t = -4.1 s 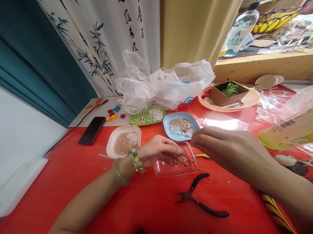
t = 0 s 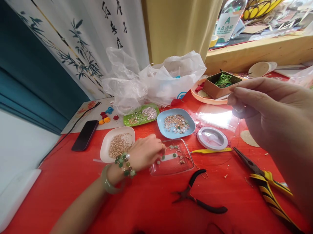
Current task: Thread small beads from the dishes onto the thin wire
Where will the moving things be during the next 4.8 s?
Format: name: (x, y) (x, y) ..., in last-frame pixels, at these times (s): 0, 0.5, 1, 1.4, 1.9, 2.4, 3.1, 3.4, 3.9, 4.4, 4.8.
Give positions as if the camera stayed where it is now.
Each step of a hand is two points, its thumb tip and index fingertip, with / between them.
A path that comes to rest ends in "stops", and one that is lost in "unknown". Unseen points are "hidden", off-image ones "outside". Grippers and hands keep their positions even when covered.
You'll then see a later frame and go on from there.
thin beading wire: (229, 90) (224, 94) (176, 141) (174, 143) (174, 145) (173, 143) (166, 135) (154, 134) (156, 127) (168, 118) (169, 118)
pale green bead: (158, 162) (163, 150) (167, 136) (169, 141) (171, 142) (172, 143) (175, 145) (171, 147) (179, 138) hidden hidden
left hand: (160, 157)/(163, 157) (161, 158)/(162, 158) (168, 140)/(167, 138) (169, 140)/(169, 140) (170, 142)/(171, 139) (172, 143)/(173, 141) (150, 120)/(149, 122) (104, 99)/(104, 101) (97, 100)/(95, 102) (106, 101)/(105, 102) (118, 96)/(119, 99)
right hand: (232, 92)/(231, 92) (226, 97)/(224, 100) (181, 143)/(185, 149) (179, 145)/(182, 151) (180, 147)/(181, 153) (174, 146)/(175, 150) (177, 145)/(178, 151) (181, 140)/(183, 145) (181, 135)/(181, 139) (201, 129)/(196, 131) (201, 131)/(189, 130)

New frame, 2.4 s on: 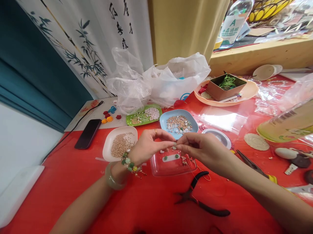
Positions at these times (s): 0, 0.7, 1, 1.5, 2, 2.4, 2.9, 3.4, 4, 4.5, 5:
thin beading wire: (176, 144) (170, 136) (157, 135) (159, 128) (172, 119) (173, 119) (182, 106) (225, 115) (203, 124) (200, 129) (199, 129)
pale green bead: (176, 144) (179, 146) (174, 148) (182, 139) hidden hidden hidden hidden (205, 128) (201, 129) (201, 129)
left hand: (176, 144)/(176, 142) (154, 120)/(153, 122) (109, 99)/(109, 101) (101, 99)/(100, 101) (111, 101)/(109, 102) (124, 96)/(125, 99) (163, 89)/(160, 87) (214, 124)/(217, 122) (203, 130)/(201, 127) (201, 130)/(197, 127) (199, 130)/(195, 127)
right hand: (177, 147)/(178, 151) (181, 146)/(182, 152) (185, 142)/(186, 146) (184, 136)/(184, 141) (205, 131)/(200, 133) (205, 133)/(193, 132) (215, 119)/(195, 121) (218, 121)/(193, 120) (207, 125)/(198, 125) (203, 131)/(203, 135) (203, 127)/(203, 132)

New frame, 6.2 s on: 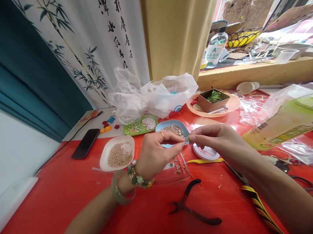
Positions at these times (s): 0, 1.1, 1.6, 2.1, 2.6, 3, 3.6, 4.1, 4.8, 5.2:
thin beading wire: (187, 140) (188, 134) (223, 124) (201, 127) (181, 130) (180, 132) (174, 149) (198, 125) (177, 145) (175, 146)
pale green bead: (187, 140) (183, 147) hidden hidden hidden hidden hidden hidden hidden hidden
tiny gold spacer bead: hidden hidden hidden hidden hidden hidden (173, 150) (166, 145) (164, 137) (167, 138)
left hand: (185, 144)/(187, 142) (186, 142)/(184, 143) (186, 157)/(185, 158) (187, 156)/(190, 156) (175, 166)/(175, 167) (174, 162)/(175, 163) (174, 151)/(172, 150) (167, 144)/(164, 143) (165, 138)/(164, 136) (166, 140)/(166, 138)
right hand: (188, 138)/(190, 144) (191, 130)/(192, 135) (269, 79)/(269, 82) (259, 73)/(244, 71) (184, 133)/(180, 135) (184, 134)/(179, 135) (176, 150)/(177, 156) (204, 125)/(204, 131) (182, 147)/(183, 153) (179, 149)/(183, 155)

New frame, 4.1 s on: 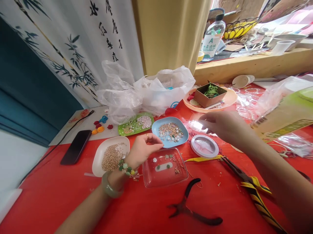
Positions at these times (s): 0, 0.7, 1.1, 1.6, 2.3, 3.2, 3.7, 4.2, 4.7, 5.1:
thin beading wire: (197, 122) (175, 147) (173, 148) (174, 149) (169, 147) (166, 141) (172, 141) (171, 144) stops
tiny gold spacer bead: (163, 145) (161, 137) (164, 139) (165, 140) (168, 148) hidden hidden hidden hidden hidden
pale green bead: hidden hidden hidden hidden hidden hidden hidden (168, 146) (161, 135) (162, 138)
left hand: (164, 144)/(162, 143) (162, 139)/(161, 136) (163, 141)/(163, 139) (164, 142)/(165, 139) (169, 149)/(168, 136) (152, 131)/(152, 131) (166, 159)/(169, 161) (169, 147)/(167, 145) (160, 138)/(159, 135) (161, 138)/(159, 136)
right hand: (203, 122)/(203, 128) (182, 149)/(182, 155) (178, 151)/(182, 157) (180, 152)/(183, 158) (170, 146)/(173, 152) (173, 145)/(175, 150) (173, 142)/(176, 147) (173, 143)/(175, 150) (174, 146)/(175, 152) (175, 146)/(175, 152)

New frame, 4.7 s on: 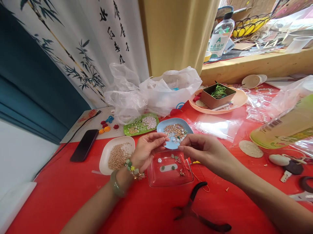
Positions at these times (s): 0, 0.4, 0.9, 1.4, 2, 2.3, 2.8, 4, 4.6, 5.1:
thin beading wire: (177, 146) (176, 147) (175, 147) (179, 149) (184, 135) (184, 134) (184, 136) (180, 142) (177, 150) (175, 150)
pale green bead: (167, 136) (167, 139) (172, 144) (173, 156) hidden hidden hidden hidden hidden hidden
left hand: (166, 139)/(165, 136) (166, 139)/(164, 137) (171, 144)/(168, 140) (172, 152)/(173, 152) (171, 167)/(174, 169) (169, 166)/(172, 168) (183, 170)/(184, 170) (171, 143)/(168, 141) (170, 142)/(169, 140) (173, 144)/(171, 142)
right hand: (180, 148)/(181, 154) (181, 148)/(181, 154) (176, 149)/(178, 154) (180, 148)/(184, 142) (187, 134)/(186, 136) (187, 133)/(188, 137) (187, 135)/(187, 137) (182, 142)/(185, 148) (182, 155)/(183, 160) (175, 154)/(179, 159)

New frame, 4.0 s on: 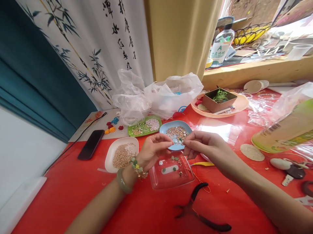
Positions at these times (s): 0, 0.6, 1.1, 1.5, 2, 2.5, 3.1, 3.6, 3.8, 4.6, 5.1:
thin beading wire: (181, 142) (179, 150) (177, 150) (178, 147) (180, 146) (228, 129) (258, 92) (246, 94) (247, 94) (245, 99) (252, 75)
tiny gold spacer bead: (173, 142) (173, 142) (175, 143) (177, 144) (179, 138) hidden hidden hidden hidden hidden hidden
left hand: (173, 143)/(170, 141) (172, 142)/(171, 141) (175, 144)/(173, 143) (174, 145)/(177, 144) (175, 138)/(180, 139) (225, 157)/(239, 150) (206, 154)/(213, 156) (198, 155)/(208, 152) (196, 155)/(205, 153) (195, 162)/(205, 161) (176, 159)/(180, 160)
right hand: (184, 142)/(186, 148) (183, 154)/(184, 159) (177, 153)/(180, 158) (179, 152)/(180, 159) (182, 153)/(175, 157) (235, 114)/(222, 118) outside (305, 23)/(295, 29) (304, 25)/(295, 31) (293, 39)/(285, 44) (261, 72)/(253, 74)

